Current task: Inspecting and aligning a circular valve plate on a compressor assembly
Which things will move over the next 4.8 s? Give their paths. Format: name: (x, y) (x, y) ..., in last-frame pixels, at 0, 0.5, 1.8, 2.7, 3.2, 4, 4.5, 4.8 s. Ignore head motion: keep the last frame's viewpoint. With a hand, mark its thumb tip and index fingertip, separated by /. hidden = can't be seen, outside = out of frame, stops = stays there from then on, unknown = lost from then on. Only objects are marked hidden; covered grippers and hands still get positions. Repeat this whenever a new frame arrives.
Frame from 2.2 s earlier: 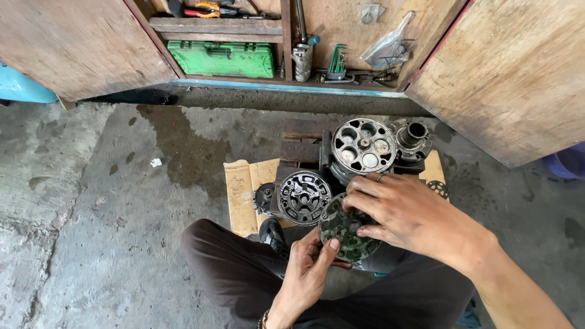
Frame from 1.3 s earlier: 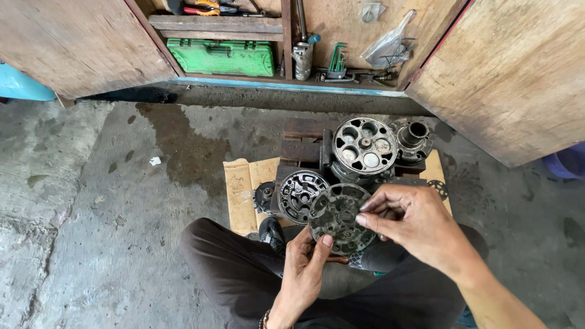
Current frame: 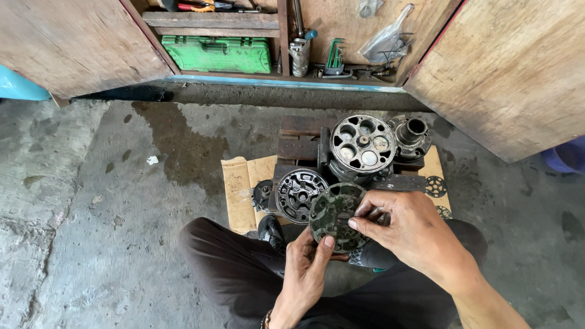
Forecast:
circular metal valve plate with gasket: (342, 219) (342, 220) (343, 222) (331, 221) (310, 193) (306, 195) (306, 199) (307, 206)
left hand: (332, 238)/(339, 234) (333, 239)/(342, 231) (332, 238)/(340, 236) (318, 236)/(323, 234) (293, 205)/(292, 187) (286, 208)/(290, 193) (286, 205)/(290, 199) (287, 212)/(292, 207)
right hand: (355, 229)/(359, 226) (357, 228)/(360, 222) (357, 233)/(363, 225) (346, 228)/(341, 207) (328, 191)/(326, 186) (320, 203)/(322, 200) (329, 208)/(325, 198) (341, 221)/(340, 214)

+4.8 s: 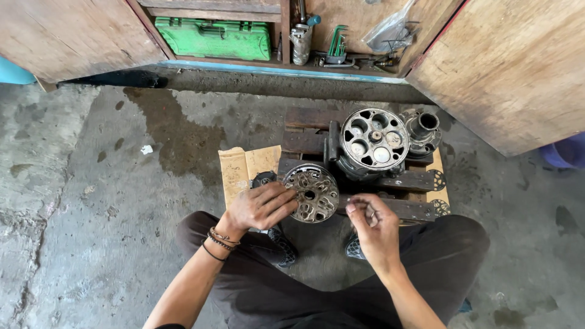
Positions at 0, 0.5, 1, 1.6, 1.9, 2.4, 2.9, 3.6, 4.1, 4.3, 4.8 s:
circular metal valve plate with gasket: (310, 196) (309, 201) (303, 209) (301, 213) (306, 210) (314, 208) (321, 219) (324, 231) (326, 237) stops
left hand: (289, 202)/(295, 197) (288, 209)/(293, 205) (284, 216)/(293, 212) (285, 216)/(289, 213) (288, 211)/(297, 208) (299, 208)/(308, 204) (304, 224)/(314, 219) (306, 243)/(319, 239) stops
right hand: (345, 210)/(344, 204) (323, 222)/(322, 230) (315, 234)/(317, 245) (310, 243)/(314, 252) (314, 243)/(320, 252) (325, 242)/(328, 242) (329, 256)/(355, 216) (352, 260)/(354, 225) (360, 261)/(360, 234) (358, 264)/(360, 236) (349, 276)/(360, 237)

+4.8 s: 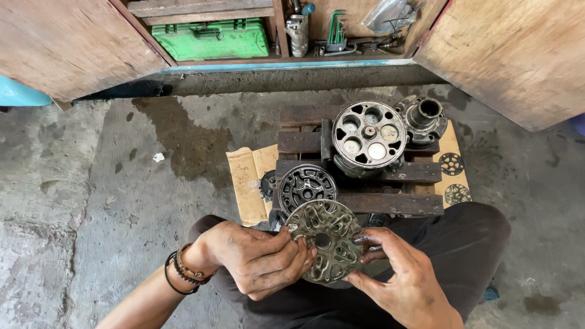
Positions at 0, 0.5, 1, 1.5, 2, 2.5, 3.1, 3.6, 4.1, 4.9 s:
circular metal valve plate with gasket: (323, 240) (323, 242) (326, 248) (325, 250) (332, 255) (338, 246) (340, 234) (340, 237) (340, 240) (335, 226)
left hand: (298, 245)/(312, 249) (298, 244)/(311, 249) (297, 242)/(315, 251) (294, 239)/(312, 251) (303, 247)/(317, 255) (284, 231)/(283, 206) (304, 254)/(307, 244) (302, 254)/(305, 238) (303, 238)/(307, 226) (300, 221)/(300, 214)
right hand: (352, 278)/(361, 238) (360, 273)/(368, 233) (363, 255)/(358, 245) (354, 257)/(347, 254) (338, 269)/(334, 262) (345, 257)/(340, 250) (346, 250)/(342, 239) (346, 253)/(343, 245) (339, 254)/(345, 252) (333, 239)/(340, 229)

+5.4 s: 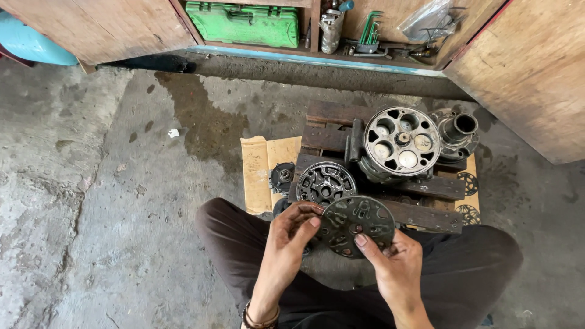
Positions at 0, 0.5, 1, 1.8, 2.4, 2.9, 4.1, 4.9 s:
circular metal valve plate with gasket: (357, 227) (348, 227) (345, 237) (340, 259) (342, 262) (342, 261) (346, 264) (347, 257)
left hand: (318, 223)/(325, 213) (327, 237)/(328, 237) (333, 242)/(327, 203) (338, 320)/(350, 219) (325, 319)/(354, 223) (337, 319)/(343, 223) (323, 323)/(351, 223) (330, 316)/(346, 219)
right hand: (359, 241)/(357, 234) (353, 242)/(351, 229) (348, 251)/(347, 237) (347, 270)/(345, 265) (348, 275)/(347, 273) (349, 273)/(351, 273) (356, 276)/(357, 277) (357, 268)/(359, 269)

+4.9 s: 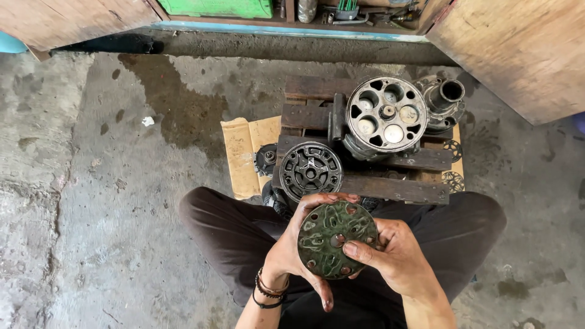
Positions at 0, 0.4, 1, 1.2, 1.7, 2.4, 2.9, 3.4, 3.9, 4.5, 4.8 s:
circular metal valve plate with gasket: (338, 240) (338, 239) (336, 237) (339, 237) (343, 237) (344, 240) (344, 240) (343, 238) (338, 244) (324, 246) (320, 240)
left hand: (324, 302)/(335, 202) (324, 302)/(333, 200) (336, 295)/(329, 200) (331, 301)/(331, 199) (346, 294)/(313, 203) (349, 289)/(318, 217) (353, 282)/(317, 220) (352, 280)/(314, 214) (346, 289)/(313, 222) (298, 250)/(302, 249) (289, 244)/(291, 243)
right hand: (349, 250)/(351, 251) (348, 249)/(349, 248) (347, 246)/(340, 234) (350, 245)/(343, 232) (354, 246)/(346, 230) (354, 248)/(346, 231) (354, 249)/(346, 231) (353, 248)/(344, 231) (348, 252)/(340, 238) (332, 253)/(331, 250) (326, 246)/(320, 239)

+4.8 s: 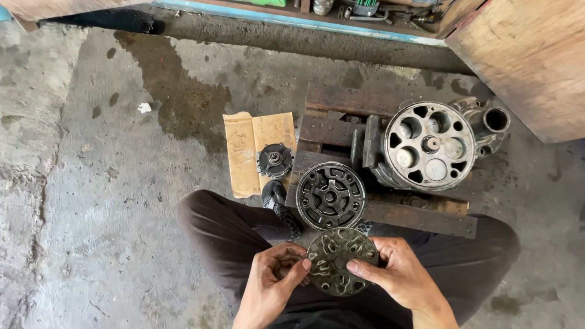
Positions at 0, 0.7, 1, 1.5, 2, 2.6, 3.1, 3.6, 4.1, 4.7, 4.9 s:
circular metal valve plate with gasket: (342, 261) (335, 251) (336, 238) (328, 209) (327, 205) (329, 202) stops
left hand: (308, 264)/(310, 262) (304, 249)/(305, 248) (304, 240)/(304, 241) (298, 221)/(300, 222) (299, 219)/(300, 220) (307, 223)/(305, 224) (311, 221)/(306, 229) (313, 224)/(310, 230) (314, 222)/(310, 228) (313, 228)/(308, 233) (313, 228)/(308, 232)
right hand: (349, 269)/(342, 260) (345, 257)/(344, 254) (347, 246)/(338, 232) (352, 237)/(349, 226) (351, 237)/(350, 232) (356, 228)/(354, 221) (359, 224)/(360, 218) (362, 221)/(363, 214) (362, 216)/(363, 210) stops

